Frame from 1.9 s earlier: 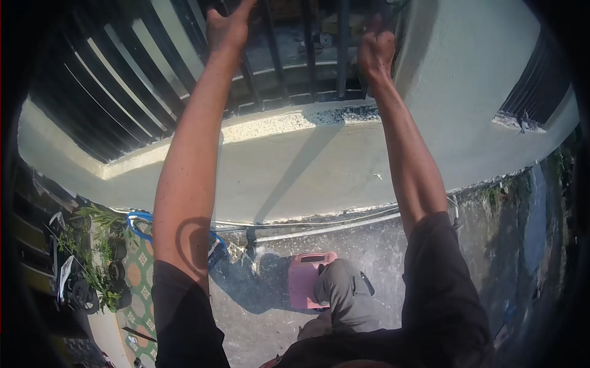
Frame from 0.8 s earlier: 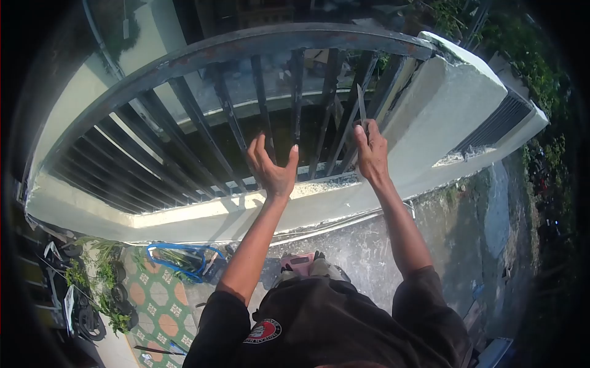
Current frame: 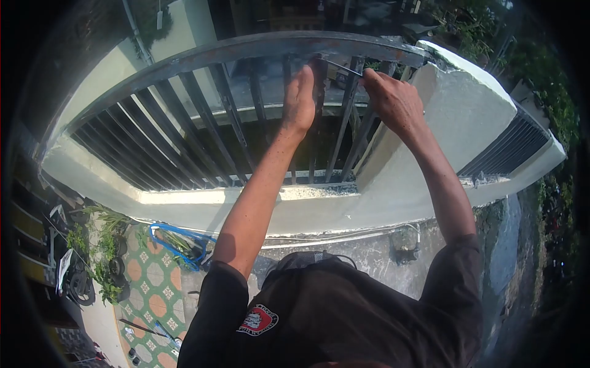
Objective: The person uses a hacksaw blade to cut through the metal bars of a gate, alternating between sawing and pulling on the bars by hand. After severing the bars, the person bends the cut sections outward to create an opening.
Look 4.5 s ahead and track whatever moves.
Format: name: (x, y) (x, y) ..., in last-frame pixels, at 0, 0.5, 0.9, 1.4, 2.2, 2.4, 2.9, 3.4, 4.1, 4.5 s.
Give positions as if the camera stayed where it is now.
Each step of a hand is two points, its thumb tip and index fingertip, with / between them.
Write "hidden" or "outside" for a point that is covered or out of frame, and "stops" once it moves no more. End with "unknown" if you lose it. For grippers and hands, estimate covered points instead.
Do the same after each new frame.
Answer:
knife-like blade with a silver handle: (369, 78) (374, 76) (368, 89) (370, 96) (378, 69) (377, 72) (371, 87) (367, 105) (371, 91) (372, 121)
left hand: (304, 63)/(322, 59) (305, 64)/(320, 64) (302, 65)/(314, 63) (318, 65)/(328, 71) (304, 64)/(317, 62) (306, 62)/(322, 62) (306, 64)/(321, 64) (305, 64)/(319, 66) (305, 64)/(317, 67) (326, 70)/(334, 70)
right hand: (364, 87)/(370, 85) (372, 83)/(376, 82) (366, 91)/(369, 89) (372, 97)/(374, 95) (380, 79)/(346, 57) (379, 78)/(342, 61) (375, 91)/(339, 75) (373, 102)/(335, 89) (375, 94)/(339, 75) (370, 148)/(348, 139)

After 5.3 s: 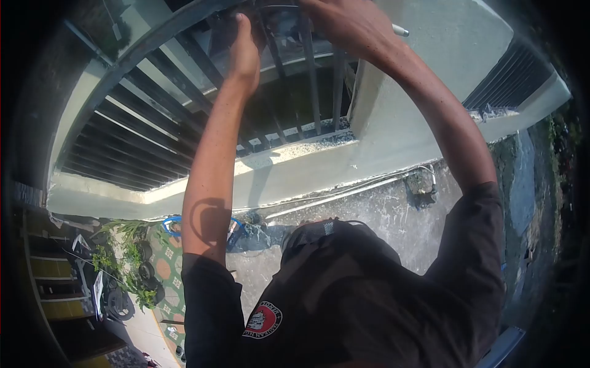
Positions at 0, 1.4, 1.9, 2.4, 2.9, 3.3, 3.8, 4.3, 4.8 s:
knife-like blade with a silver handle: (327, 13) (328, 56) (327, 82) (322, 73) (323, 79) (317, 93) (317, 109) (323, 129) (313, 125)
left hand: (237, 15)/(268, 12) (240, 18)/(255, 9) (265, 16)/(264, 14) (263, 19)/(262, 19) (261, 19)/(258, 18) (266, 17)/(271, 16) (265, 18)/(275, 24) (263, 17)/(259, 12) (262, 20)/(269, 17)
right hand: (355, 24)/(313, 10) (322, 57)/(314, 49) (317, 82)/(310, 75) (311, 75)/(303, 67) (308, 82)/(306, 75) (303, 95)/(303, 90) (307, 109)/(303, 104) (312, 127)/(309, 123) (311, 128)/(312, 123)

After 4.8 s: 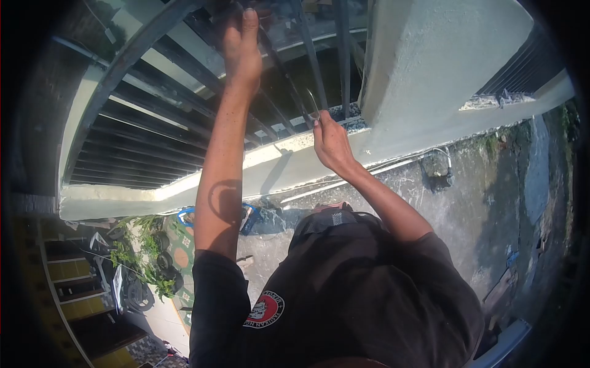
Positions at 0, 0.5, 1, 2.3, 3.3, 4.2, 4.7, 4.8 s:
knife-like blade with a silver handle: (319, 120) (264, 47) (291, 99) (307, 142) (309, 140) (322, 142) (310, 125) (309, 126)
left hand: (247, 13)/(257, 7) (240, 10)/(255, 5) (256, 15)/(262, 6) (273, 34)/(284, 48) (270, 33)/(281, 49) (275, 39)/(282, 55) stops
right hand: (317, 123)/(318, 117) (250, 60)/(264, 56) (284, 100)/(292, 98) (304, 136)/(311, 135) (308, 131)/(311, 131) (317, 137)/(319, 138) (307, 124)/(310, 125) (307, 125)/(310, 127)

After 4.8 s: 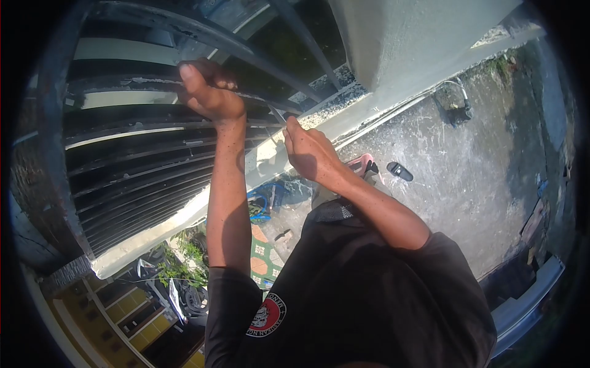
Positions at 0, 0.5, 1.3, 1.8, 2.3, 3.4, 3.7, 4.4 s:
knife-like blade with a silver handle: (291, 132) (295, 124) (298, 119) (307, 127) (315, 129) (313, 129) (316, 130) (322, 135)
left hand: (180, 69)/(210, 73) (179, 69)/(210, 74) (181, 68)/(211, 78) (180, 69)/(210, 75) (208, 67)/(231, 82) (217, 64)/(231, 73) (214, 64)/(230, 75) (218, 66)/(230, 75)
right hand: (287, 134)/(293, 132) (287, 122)/(292, 120) (290, 116)/(295, 112) (295, 119)/(299, 115) (308, 123)/(309, 122) (296, 116)/(301, 113) (297, 119)/(303, 115) (308, 125)/(313, 121)

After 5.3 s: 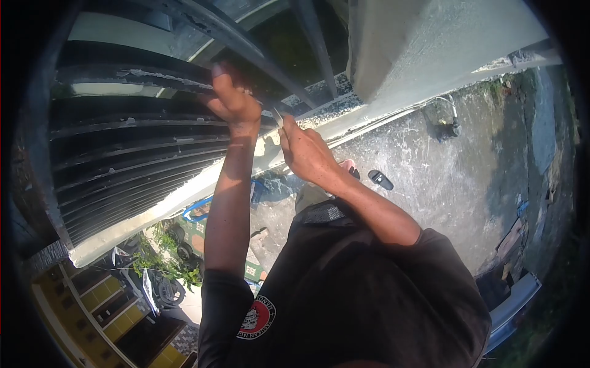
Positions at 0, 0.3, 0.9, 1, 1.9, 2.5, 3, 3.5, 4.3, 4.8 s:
knife-like blade with a silver handle: (289, 133) (298, 126) (291, 117) (289, 118) (287, 129) (292, 131) (293, 122) (291, 129) (290, 125) (287, 124)
left hand: (218, 68)/(228, 65) (221, 66)/(231, 72) (226, 64)/(237, 71) (225, 63)/(236, 68) (220, 62)/(232, 74) (220, 64)/(234, 77) (212, 65)/(229, 76) (210, 66)/(232, 81) stops
right hand: (282, 134)/(286, 127) (288, 119)/(293, 118) (279, 112)/(281, 105) (275, 109)/(280, 99) (279, 129)/(287, 123) (286, 127)/(291, 124) (289, 121)/(294, 117) (286, 131)/(290, 125) (285, 124)/(288, 122) (281, 123)/(285, 119)

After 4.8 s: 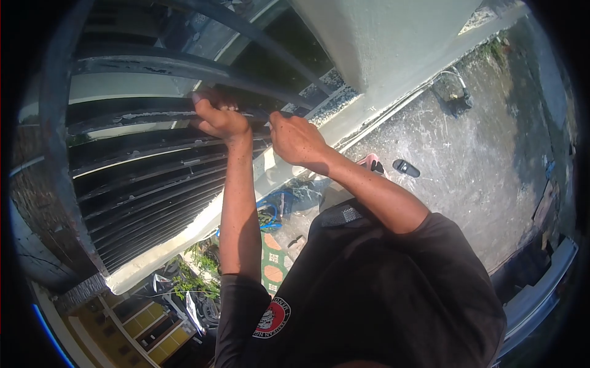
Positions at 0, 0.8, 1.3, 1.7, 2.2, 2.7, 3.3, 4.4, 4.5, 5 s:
knife-like blade with a silver handle: (280, 129) (291, 130) (296, 131) (304, 131) (306, 132) (309, 129) (311, 131) (304, 134) (302, 135) (310, 135)
right hand: (273, 129)/(278, 125) (289, 131)/(290, 127) (290, 128)/(294, 127) (299, 128)/(301, 125) (304, 132)/(304, 129) (306, 126)/(306, 124) (306, 130)/(306, 126) (300, 134)/(301, 128) (301, 137)/(302, 130) (308, 134)/(308, 130)

